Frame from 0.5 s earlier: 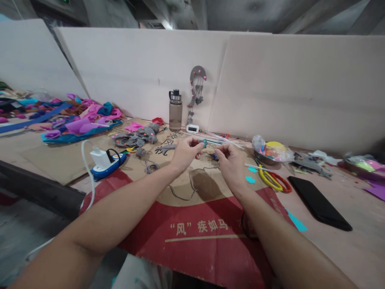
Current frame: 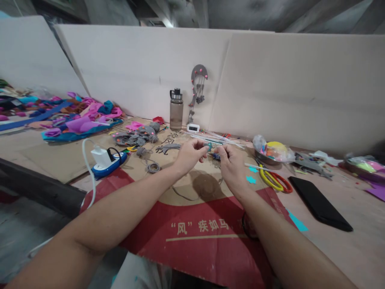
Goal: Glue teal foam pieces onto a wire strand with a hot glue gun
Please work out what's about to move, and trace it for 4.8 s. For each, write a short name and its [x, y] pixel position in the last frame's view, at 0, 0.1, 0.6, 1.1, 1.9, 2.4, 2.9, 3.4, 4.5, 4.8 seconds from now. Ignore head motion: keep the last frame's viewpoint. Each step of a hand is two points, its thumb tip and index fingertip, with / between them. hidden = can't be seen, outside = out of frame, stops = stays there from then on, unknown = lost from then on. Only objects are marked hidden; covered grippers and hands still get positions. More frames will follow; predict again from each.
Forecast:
wire strand with teal foam piece: [209, 147] [210, 147] [213, 151] [215, 153] [208, 152] [213, 154] stops
left hand: [209, 147]/[207, 148] [210, 148]/[208, 149] [212, 151]/[211, 152] [215, 154]/[214, 154] [211, 151]/[208, 152] [214, 151]/[210, 156] [214, 154]/[213, 155] [213, 155]/[214, 156] [210, 152]/[212, 153] [212, 151]/[214, 153]
right hand: [221, 146]/[215, 153] [220, 146]/[215, 154] [222, 145]/[220, 157] [218, 147]/[219, 160] [214, 152]/[215, 149] [218, 152]/[217, 155] stops

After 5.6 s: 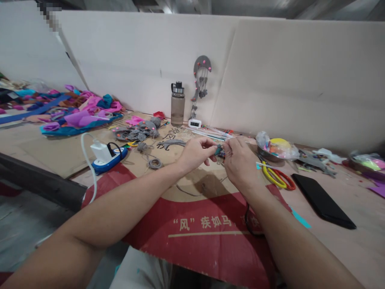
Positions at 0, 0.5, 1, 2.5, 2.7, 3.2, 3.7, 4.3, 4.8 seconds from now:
right hand: [225, 143]/[224, 152] [224, 143]/[227, 154] [223, 144]/[223, 152] [219, 147]/[219, 156] [219, 146]/[219, 154] [219, 146]/[220, 152] [221, 147]/[221, 142] [223, 147]/[222, 144] [225, 144]/[225, 147]

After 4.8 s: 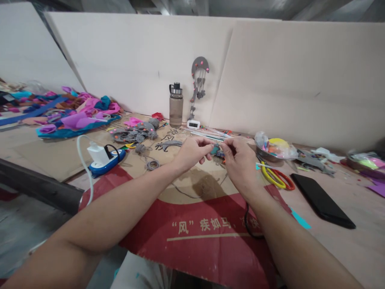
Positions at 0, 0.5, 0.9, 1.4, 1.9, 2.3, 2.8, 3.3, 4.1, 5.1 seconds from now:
right hand: [223, 145]/[224, 149] [224, 144]/[224, 153] [222, 145]/[223, 153] [218, 146]/[222, 151] [217, 149]/[217, 149] [219, 149]/[212, 146] [221, 148]/[213, 142] [221, 150]/[212, 143] [219, 148]/[218, 147] [220, 147]/[221, 150]

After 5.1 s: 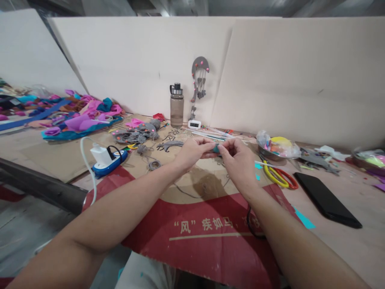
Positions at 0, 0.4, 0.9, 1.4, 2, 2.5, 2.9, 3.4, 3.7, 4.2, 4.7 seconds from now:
wire strand with teal foam piece: [216, 149] [215, 149] [212, 147] [205, 143] [204, 141] [202, 142] [202, 142] [202, 140] [204, 136] [201, 135] [200, 135]
left hand: [217, 145]/[214, 148] [216, 146]/[214, 148] [212, 143]/[209, 147] [205, 138]/[204, 142] [201, 138]/[202, 139] [199, 138]/[200, 140] [200, 137]/[201, 140] [201, 136]/[200, 139] [204, 135]/[203, 135] [201, 129]/[200, 134] [198, 130]/[198, 134]
right hand: [221, 146]/[222, 149] [217, 148]/[223, 149] [218, 148]/[218, 149] [221, 148]/[224, 154] [217, 150]/[217, 151] [219, 156]/[215, 156] [225, 148]/[223, 146] [221, 156]/[214, 155] [220, 151]/[212, 156] [219, 148]/[211, 154] [221, 142]/[213, 158]

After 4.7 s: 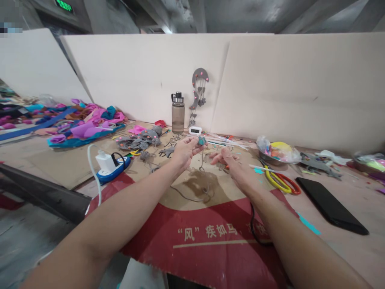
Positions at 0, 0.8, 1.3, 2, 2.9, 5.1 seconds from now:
blue hot glue gun: hidden [230, 159] [233, 136] [227, 139] [225, 139] [234, 151]
right hand: [222, 148]/[215, 163] [229, 166]/[234, 169] [225, 151]/[229, 139] [222, 153]/[223, 143] [222, 153]/[222, 139] [230, 160]/[238, 163]

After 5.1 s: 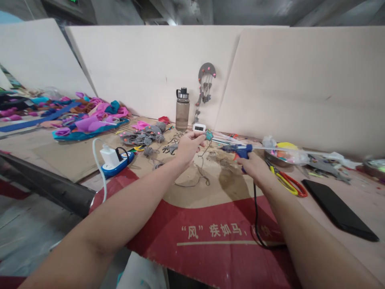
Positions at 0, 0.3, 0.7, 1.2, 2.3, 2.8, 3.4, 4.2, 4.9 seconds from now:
blue hot glue gun: [240, 150] [227, 158] hidden hidden hidden hidden hidden hidden hidden
wire strand with teal foam piece: [209, 136] [216, 143] [221, 148] [223, 150] [221, 151] [221, 154] [221, 155] stops
left hand: [206, 136]/[206, 135] [212, 143]/[215, 143] [217, 148]/[220, 148] [225, 149]/[222, 149] [221, 149]/[220, 150] [219, 152]/[220, 151] [219, 154]/[220, 153] [219, 148]/[224, 152] [220, 153]/[222, 155]
right hand: [235, 159]/[243, 162] [229, 151]/[237, 150] [221, 152]/[232, 148] [231, 148]/[230, 152] [226, 152]/[228, 158] [225, 154]/[227, 159] [226, 155]/[227, 147] [226, 155]/[226, 157] [224, 155]/[228, 158]

